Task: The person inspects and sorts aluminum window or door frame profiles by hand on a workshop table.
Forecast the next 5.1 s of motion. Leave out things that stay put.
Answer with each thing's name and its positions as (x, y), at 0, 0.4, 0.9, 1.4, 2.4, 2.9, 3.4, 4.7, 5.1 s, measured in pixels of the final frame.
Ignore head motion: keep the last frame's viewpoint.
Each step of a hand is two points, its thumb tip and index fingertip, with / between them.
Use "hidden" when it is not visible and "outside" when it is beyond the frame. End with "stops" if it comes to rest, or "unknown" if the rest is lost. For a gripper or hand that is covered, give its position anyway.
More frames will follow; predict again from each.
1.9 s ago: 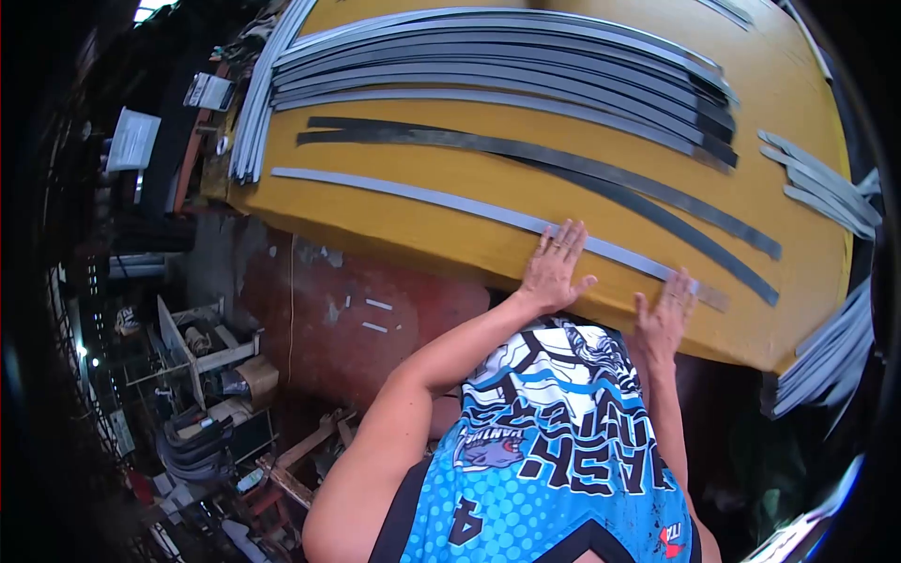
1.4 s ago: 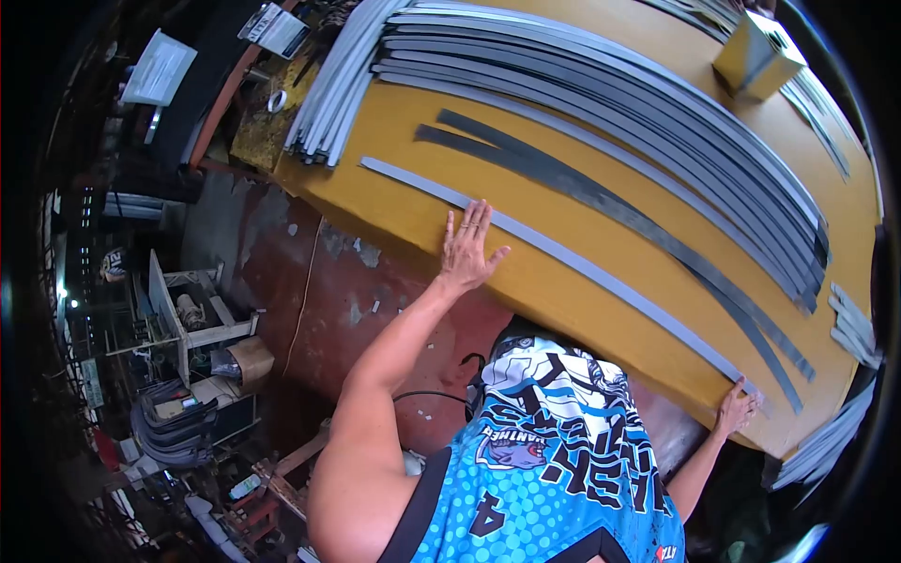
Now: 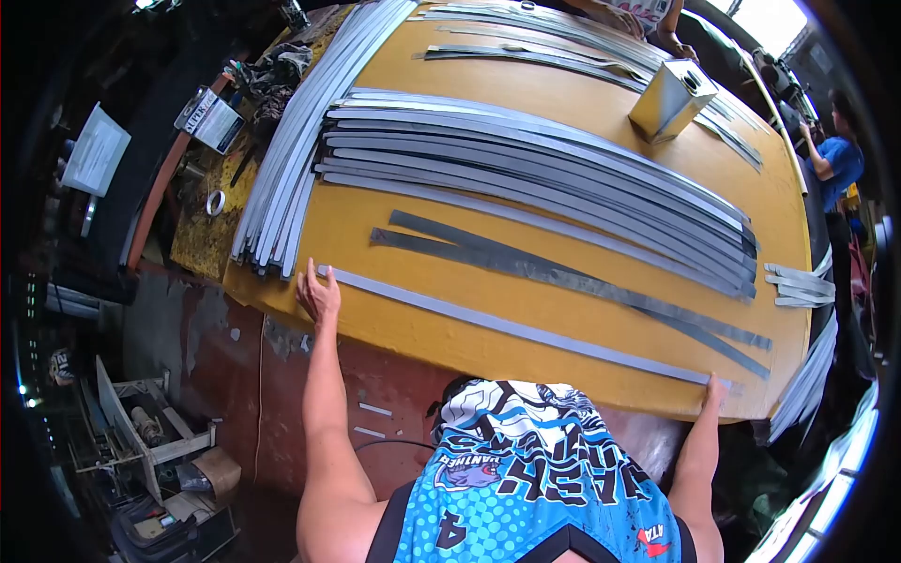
light grey strip with brown tip: (528, 334) (532, 336) (541, 272) (547, 235) (554, 218) stops
mottled dark grey strip: (577, 281) (577, 281) (577, 281) (577, 281) (593, 283) (592, 269) (599, 328) (522, 320) (543, 316)
left hand: (330, 267)/(306, 258) (317, 263)/(317, 262) (315, 209)/(320, 212) (337, 178)/(316, 182) (401, 221)/(402, 225) (286, 225)/(296, 213) (297, 237)/(305, 219) (325, 256)/(317, 257) (312, 252)/(314, 248)
right hand: (711, 373)/(718, 378) (714, 378)/(712, 384) (762, 329)/(758, 340) (730, 289)/(721, 302) (562, 297)/(544, 303) (680, 281)/(671, 267) (770, 372)/(773, 366) (720, 385)/(718, 381) (754, 378)/(746, 377)

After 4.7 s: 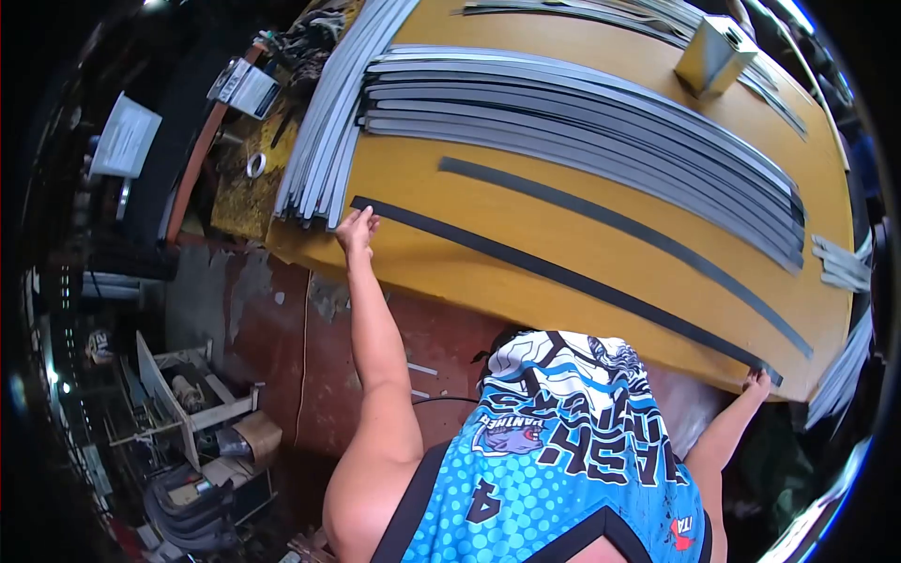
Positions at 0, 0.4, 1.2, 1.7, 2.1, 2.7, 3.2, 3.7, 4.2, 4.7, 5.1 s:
mottled dark grey strip: (570, 279) (589, 273) (581, 286) (610, 296) (622, 303) (609, 292) stops
light grey strip with tapered ends: hidden hidden hidden hidden hidden hidden (854, 291) hidden hidden (855, 336) (746, 310)
left hand: (370, 207)/(361, 209) (356, 204)/(358, 200) (340, 209)/(357, 202) (433, 230)/(411, 223) (435, 225)/(409, 220) (650, 275)/(643, 264) (609, 293)/(600, 287) (629, 270)/(618, 263) (824, 333)/(832, 308) (826, 374)/(830, 366) (689, 292)/(686, 268)
right hand: (764, 368)/(762, 364) (797, 365)/(790, 362) (796, 363)/(784, 355) (746, 341)/(761, 351) (763, 342)/(773, 349) (815, 287)/(816, 289) (822, 262)/(822, 263) unknown

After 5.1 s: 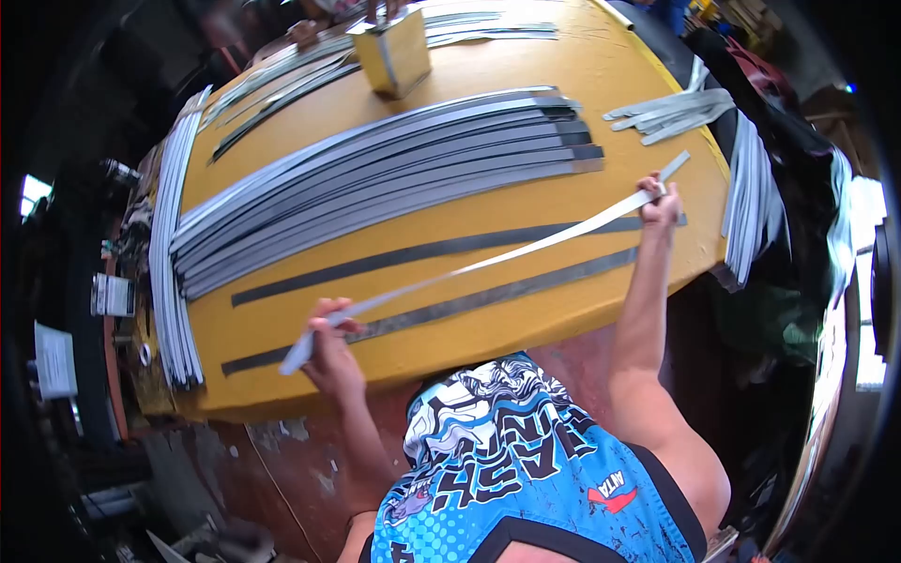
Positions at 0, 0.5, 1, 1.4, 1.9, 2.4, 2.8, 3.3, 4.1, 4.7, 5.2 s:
mottled dark grey strip: (439, 310) (439, 310) (439, 310) (439, 310) (439, 310) (431, 312) (424, 315) (414, 320) (397, 327) (383, 333) (373, 336)
light grey strip with tapered ends: (493, 260) (453, 330) (460, 339) (421, 350) (342, 369) (299, 375) (278, 374) stops
left hand: (312, 322)/(322, 298) (206, 380)/(210, 374) (252, 377)/(256, 373) (261, 380)/(262, 376) (246, 380)/(253, 378) (228, 370)/(225, 365) stops
right hand: (671, 184)/(653, 171) (711, 252)/(702, 250) (667, 263)/(680, 267) (596, 265)/(598, 260) (260, 387)/(253, 371) (247, 391)/(240, 378) (240, 386)/(236, 374) (235, 391)/(232, 379) (240, 373)/(233, 364) stops

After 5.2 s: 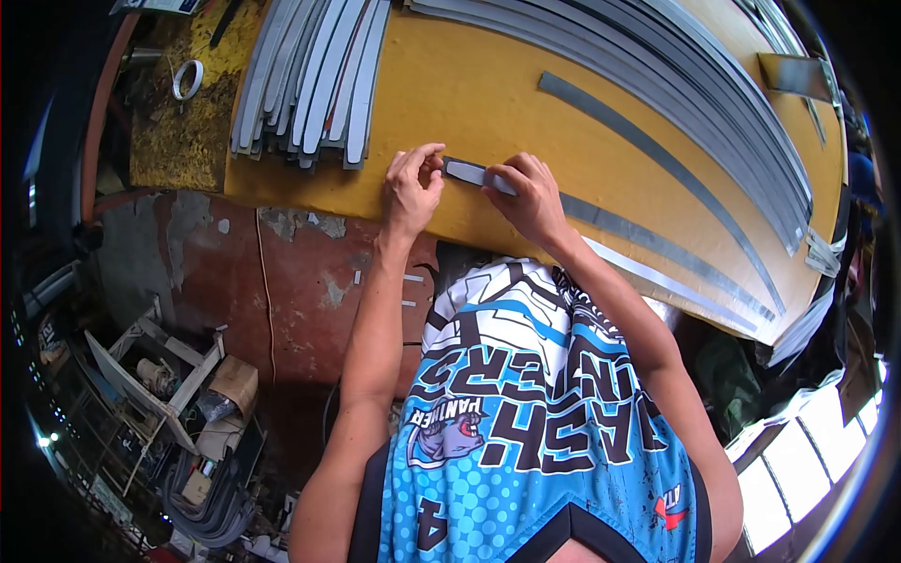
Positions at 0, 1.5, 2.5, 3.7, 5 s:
left hand: (433, 171)/(440, 146) (442, 170)/(441, 146) (453, 168)/(450, 164) (452, 168)/(448, 162) (471, 180)/(475, 164)

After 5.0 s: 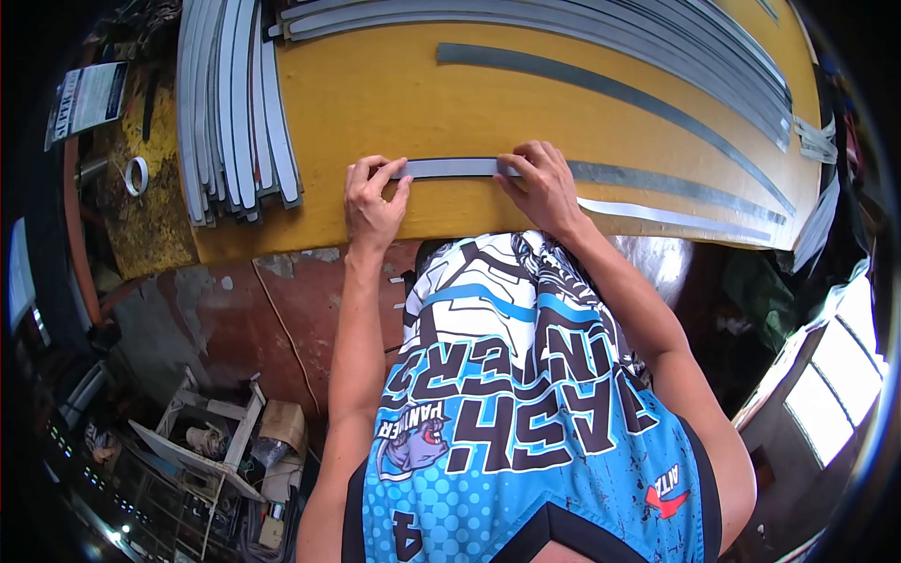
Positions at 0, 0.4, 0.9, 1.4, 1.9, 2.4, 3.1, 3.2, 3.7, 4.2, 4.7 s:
light grey strip with tapered ends: (594, 205) (596, 206) (596, 207) (596, 207) (594, 206) (606, 208) (643, 190) stops
left hand: (403, 178)/(402, 161) (407, 179)/(403, 162) (407, 179)/(403, 162) (406, 179)/(401, 162) (410, 178)/(413, 162) (493, 175)/(493, 161) (491, 176)/(488, 161) (491, 176)/(489, 162) (491, 174)/(488, 161) (490, 173)/(486, 161) (498, 177)/(503, 163)
right hand: (501, 176)/(503, 162) (504, 177)/(502, 162) (507, 175)/(503, 161) (507, 176)/(504, 163) (509, 175)/(504, 161) (514, 180)/(516, 161) (579, 184)/(583, 172) stops

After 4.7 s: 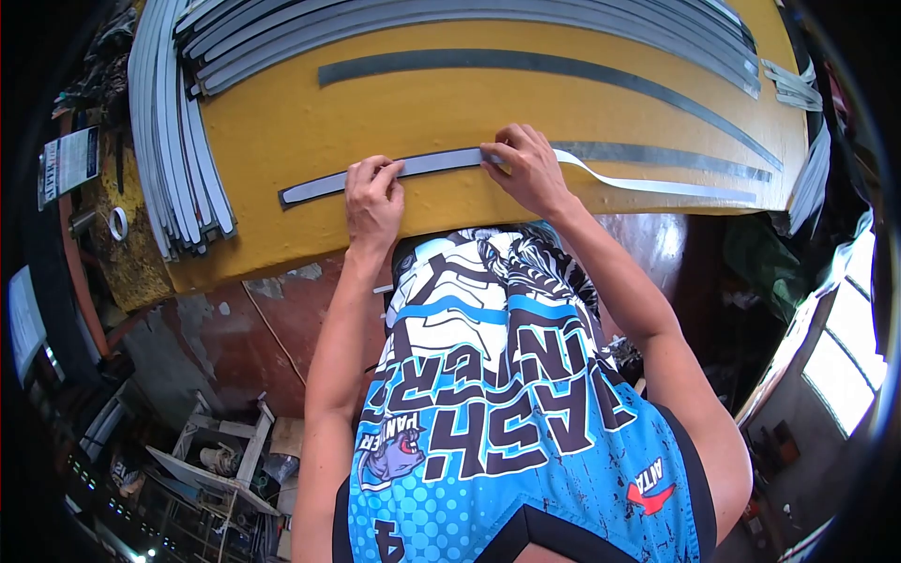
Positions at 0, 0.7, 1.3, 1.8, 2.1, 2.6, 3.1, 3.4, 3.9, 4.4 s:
light grey strip with tapered ends: (560, 155) (564, 157) (566, 158) (563, 154) (566, 152) (565, 151) (564, 150) (565, 151) (564, 150) (578, 151)
left hand: (395, 179)/(397, 164) outside/(643, 539) (472, 170)/(471, 152) (467, 162)/(462, 148) (467, 164)/(465, 148) (471, 164)/(464, 151) (473, 162)/(464, 150) (472, 163)/(463, 149) (476, 162)/(469, 149) (549, 157)/(549, 143)
right hand: (487, 163)/(485, 150) (491, 167)/(492, 160) (490, 161)/(491, 155) (546, 164)/(546, 152) (561, 161)/(563, 149) (562, 159)/(566, 148) (562, 159)/(565, 146) (563, 159)/(565, 146) (562, 159)/(563, 145) (571, 157)/(573, 141)

